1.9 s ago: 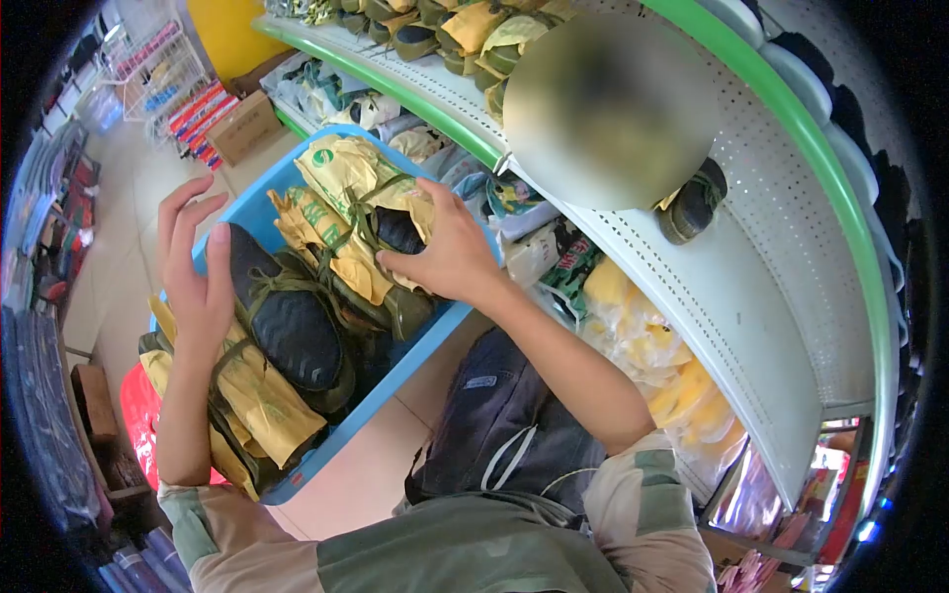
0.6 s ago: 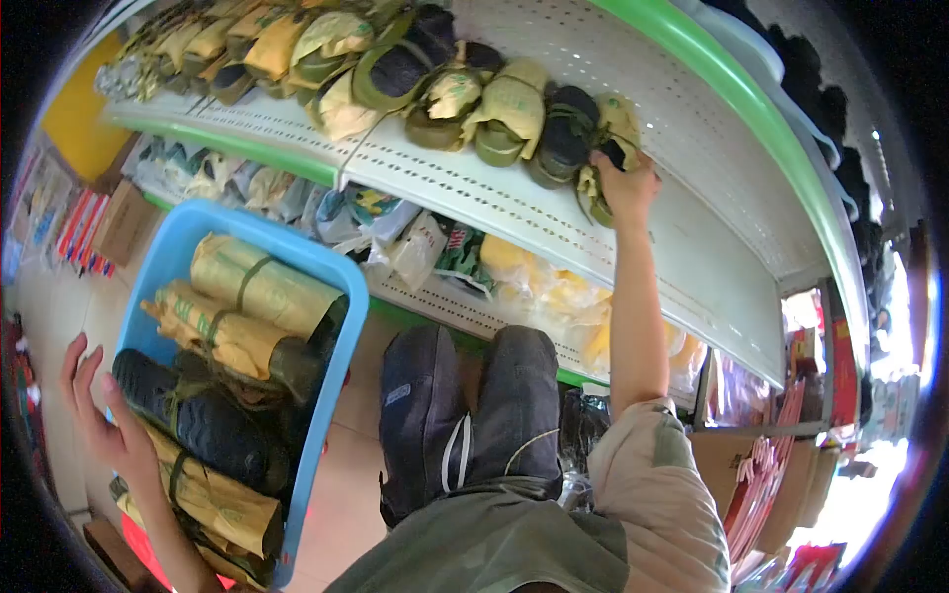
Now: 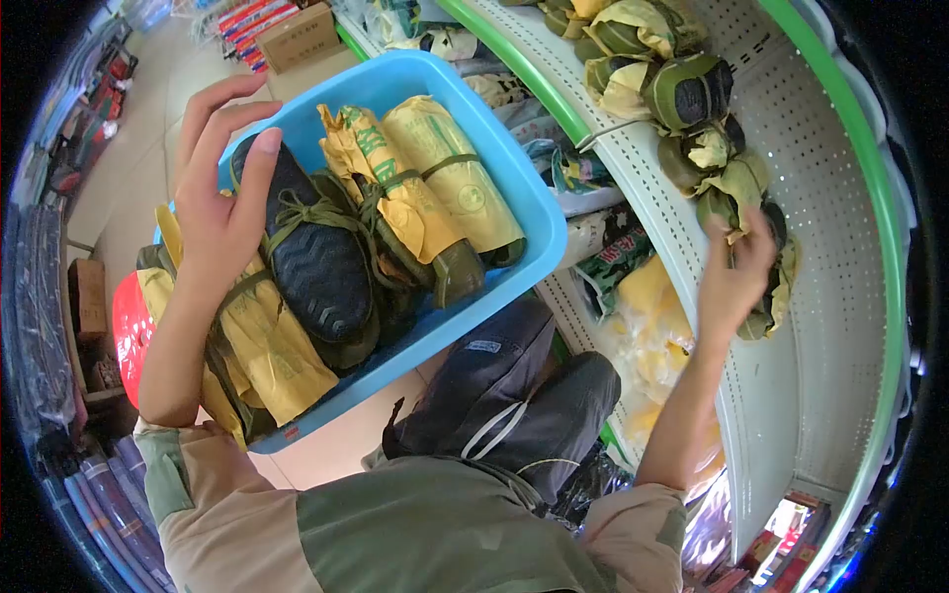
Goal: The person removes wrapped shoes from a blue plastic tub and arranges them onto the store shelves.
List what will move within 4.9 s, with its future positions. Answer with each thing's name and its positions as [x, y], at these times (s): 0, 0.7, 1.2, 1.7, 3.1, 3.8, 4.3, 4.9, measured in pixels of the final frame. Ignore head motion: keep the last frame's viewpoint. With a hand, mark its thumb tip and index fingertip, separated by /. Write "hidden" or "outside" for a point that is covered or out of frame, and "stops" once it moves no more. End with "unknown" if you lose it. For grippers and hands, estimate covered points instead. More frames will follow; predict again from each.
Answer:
yellow-wrapped shoe pair with large green characters: [270, 338] [270, 338] [270, 338] [239, 311] [768, 290] [794, 342] [778, 338] [777, 339]
yellow-wrapped shoe pair with price sticker: [215, 378] [215, 378] [215, 378] [215, 378] [215, 378] [215, 378] [215, 378] [203, 354]
left hand: [270, 130]/[272, 108] [192, 100]/[197, 85] [161, 119]/[169, 113] [150, 135]/[161, 134] [180, 193]/[178, 193] [187, 189]/[183, 199] [153, 230]/[130, 212] [258, 355]/[172, 336]
right hand: [713, 220]/[745, 208] [352, 322]/[360, 263] [288, 445]/[256, 338] [257, 380]/[264, 285] [740, 411]/[740, 352] [794, 373]/[780, 362] [762, 379]/[772, 372] [788, 396]/[780, 386]

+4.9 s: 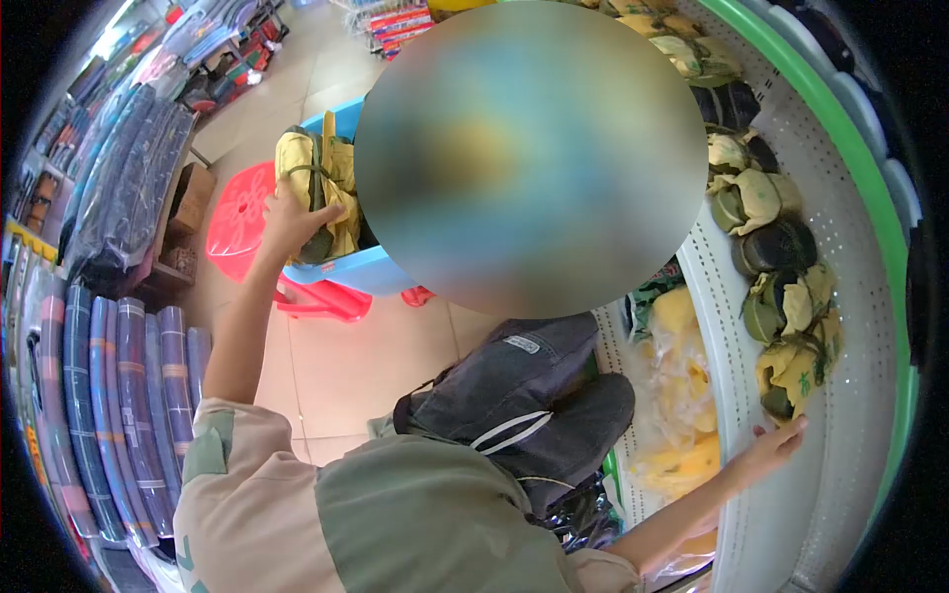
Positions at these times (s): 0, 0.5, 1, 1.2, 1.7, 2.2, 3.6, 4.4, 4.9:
yellow-wrapped shoe pair with price sticker: [301, 185] [301, 167] [699, 334] [773, 412] [815, 449] [810, 411] [802, 430] stops
tied black and olive shoe pair: [396, 159] [396, 159] [396, 159] [396, 159] [396, 159] [396, 159] [448, 139] [812, 501] [811, 479]
left hand: [336, 207]/[283, 178] [296, 195]/[291, 170] [607, 413]/[665, 323] [711, 479]/[746, 397] [620, 360]/[653, 321] [465, 219]/[467, 183] [357, 213]/[413, 178] [576, 372]/[616, 321] [528, 293]/[545, 261]
right hand: [803, 417]/[798, 419] [805, 436]/[802, 434] [701, 496]/[725, 434] [684, 495]/[728, 463] [789, 482]/[795, 489] [795, 433]/[800, 449] [645, 381]/[683, 329] [772, 530]/[788, 540] [785, 502]/[799, 512]

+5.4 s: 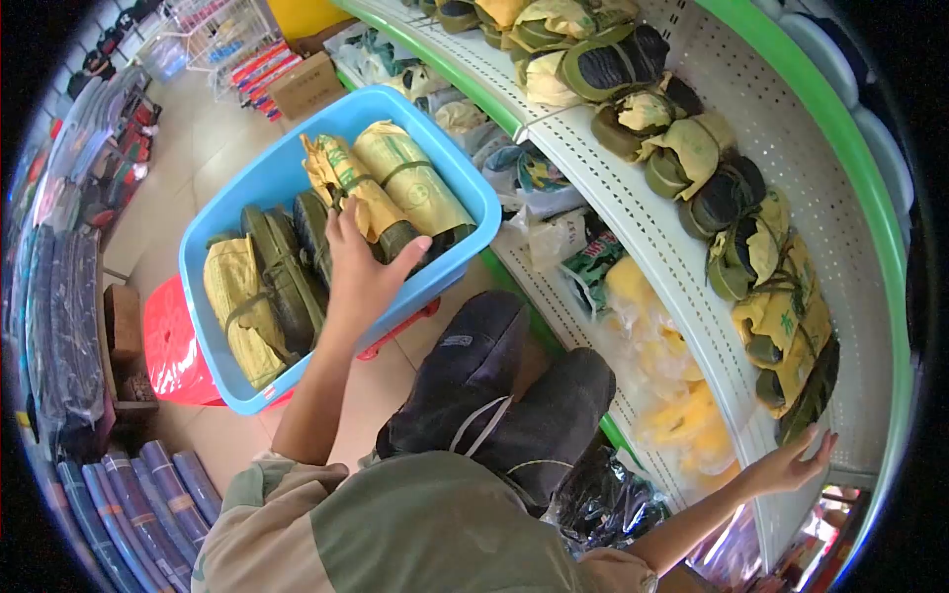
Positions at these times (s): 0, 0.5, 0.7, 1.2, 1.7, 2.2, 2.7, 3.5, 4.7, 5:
shoe pair in orange-yellow paper: [360, 193] [342, 201] [331, 203] [432, 193] [794, 401] [814, 461] [822, 424] hidden hidden [820, 429]
olive shoe pair in loose yellow paper: [245, 308] [245, 308] [245, 308] [245, 308] [245, 308] [245, 308] [245, 308] [242, 304] [204, 274] [298, 187]
left hand: [419, 244]/[350, 197] [360, 238]/[330, 210] [301, 245]/[310, 213] [406, 364]/[389, 254] [616, 489]/[663, 406] [522, 378]/[528, 327] [476, 324]/[482, 285] [262, 314]/[207, 308] [230, 315]/[208, 300] [345, 320]/[277, 265]
right hand: [814, 428]/[828, 432] [805, 436]/[817, 434] [804, 447]/[814, 442] [605, 405]/[638, 325] [761, 480]/[783, 453] [808, 483]/[809, 475] [816, 465]/[820, 457] [851, 433]/[860, 424] [788, 444]/[804, 409] [554, 419]/[616, 327]

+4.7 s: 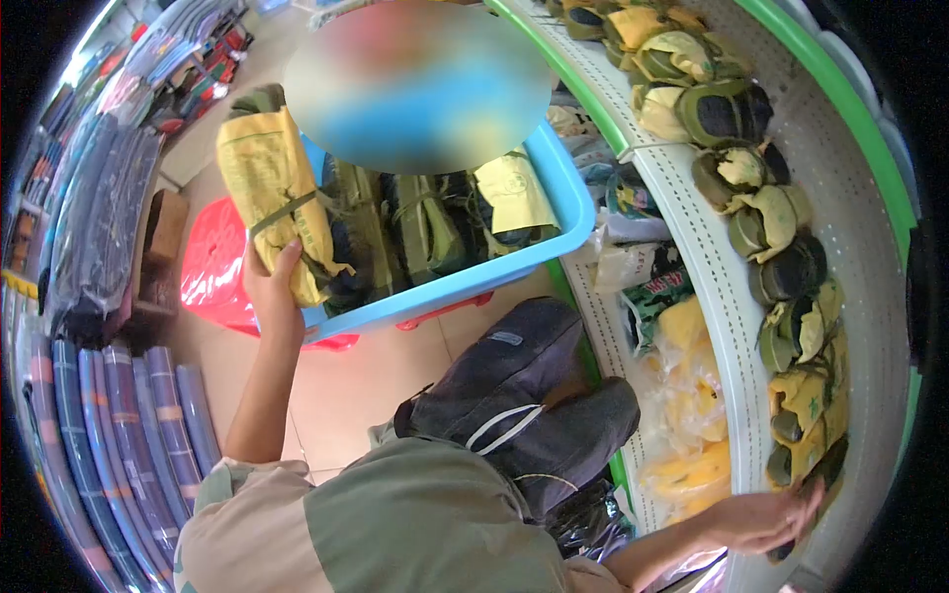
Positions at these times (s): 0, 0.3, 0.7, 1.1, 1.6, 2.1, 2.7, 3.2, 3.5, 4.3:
olive shoe pair in loose yellow paper: [277, 196] [424, 135] [755, 463] [760, 592] [785, 558] [785, 560] [795, 553] stops
shoe pair in pale yellow paper: [513, 193] [513, 193] [513, 193] [513, 193] [513, 193] [512, 184] [510, 174] [496, 176] [507, 137] outside
left hand: [295, 243]/[275, 222] [437, 279]/[378, 203] [655, 537]/[729, 483] [624, 484]/[671, 451] [606, 457]/[641, 434] [614, 424]/[645, 394] [463, 175]/[513, 146] [466, 175]/[513, 162] [491, 139]/[510, 132] [719, 505]/[733, 554]
right hand: [790, 517]/[813, 487] [613, 433]/[690, 360] [707, 531]/[772, 511] outside [783, 576]/[783, 567] [780, 582]/[787, 579] [831, 544]/[842, 537] [829, 527]/[844, 522] [801, 500]/[828, 483] outside

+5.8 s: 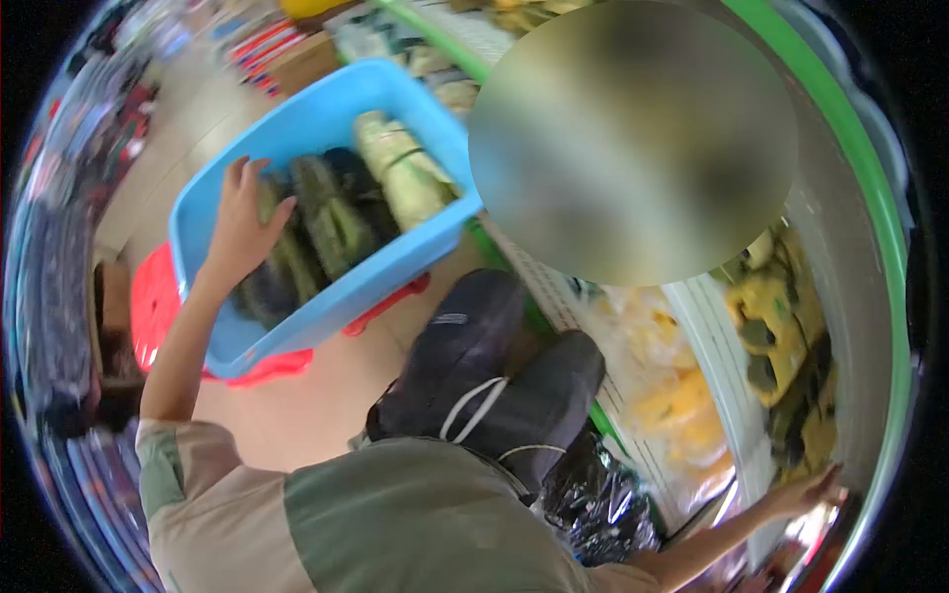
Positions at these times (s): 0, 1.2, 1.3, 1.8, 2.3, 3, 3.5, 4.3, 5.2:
tied olive canvas shoe pair: [289, 245] [275, 235] [275, 236] [254, 240] [467, 83] [677, 77] stops
tied olive canvas shoe pair: [332, 215] [332, 215] [332, 215] [332, 215] [332, 215] [332, 215] [332, 215] [320, 213] [735, 180]
left hand: [284, 202]/[266, 160] [300, 269]/[251, 257] [299, 270]/[250, 258] [230, 250]/[241, 246] [397, 155]/[401, 74] [684, 98]/[694, 72] [611, 73]/[607, 33] [288, 218]/[327, 193] [451, 160]/[494, 110]
right hand: [828, 468]/[838, 465] [704, 266]/[722, 256] [703, 267]/[720, 257] [697, 271]/[713, 260] [697, 268]/[718, 261] [697, 267]/[709, 265] [693, 265]/[699, 262] [692, 269]/[693, 266] [746, 204]/[756, 211]

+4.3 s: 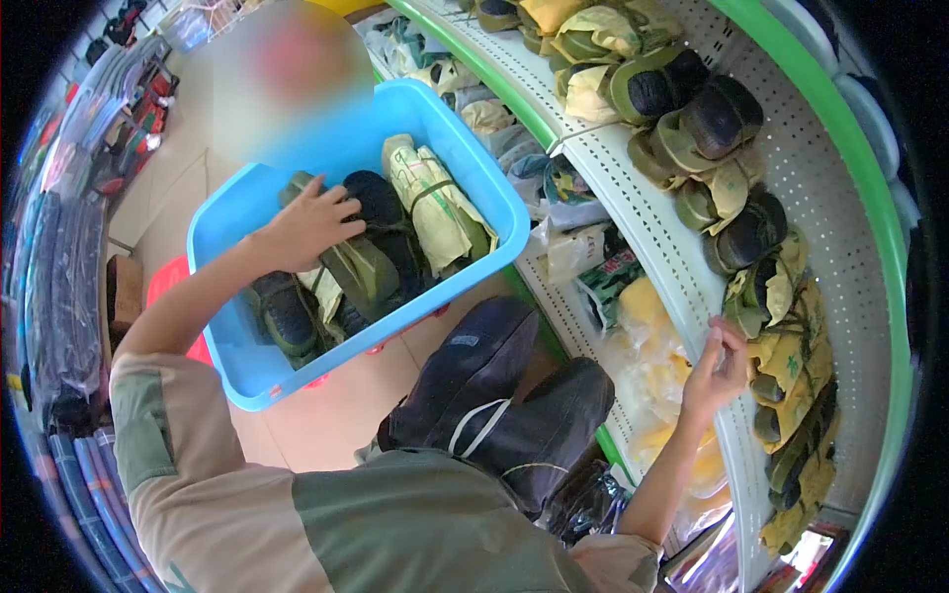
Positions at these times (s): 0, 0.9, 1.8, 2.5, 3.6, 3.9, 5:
tied olive canvas shoe pair: [347, 249] [765, 249] [757, 188] stops
shoe pair in crumpled pale green paper: [436, 203] [436, 203] [436, 203] [429, 205] [746, 336] [797, 273] [784, 265]
left hand: [313, 253]/[355, 229] [499, 243]/[555, 206] [380, 235]/[416, 187] [408, 214]/[438, 196] [594, 300]/[651, 306] [452, 217]/[483, 177] [361, 262]/[417, 235]
right hand: [715, 331]/[717, 328] [776, 283]/[783, 276] [784, 200]/[794, 210] [789, 351]/[788, 337] [756, 379]/[763, 347] [824, 269]/[815, 268] [853, 329]/[850, 315]

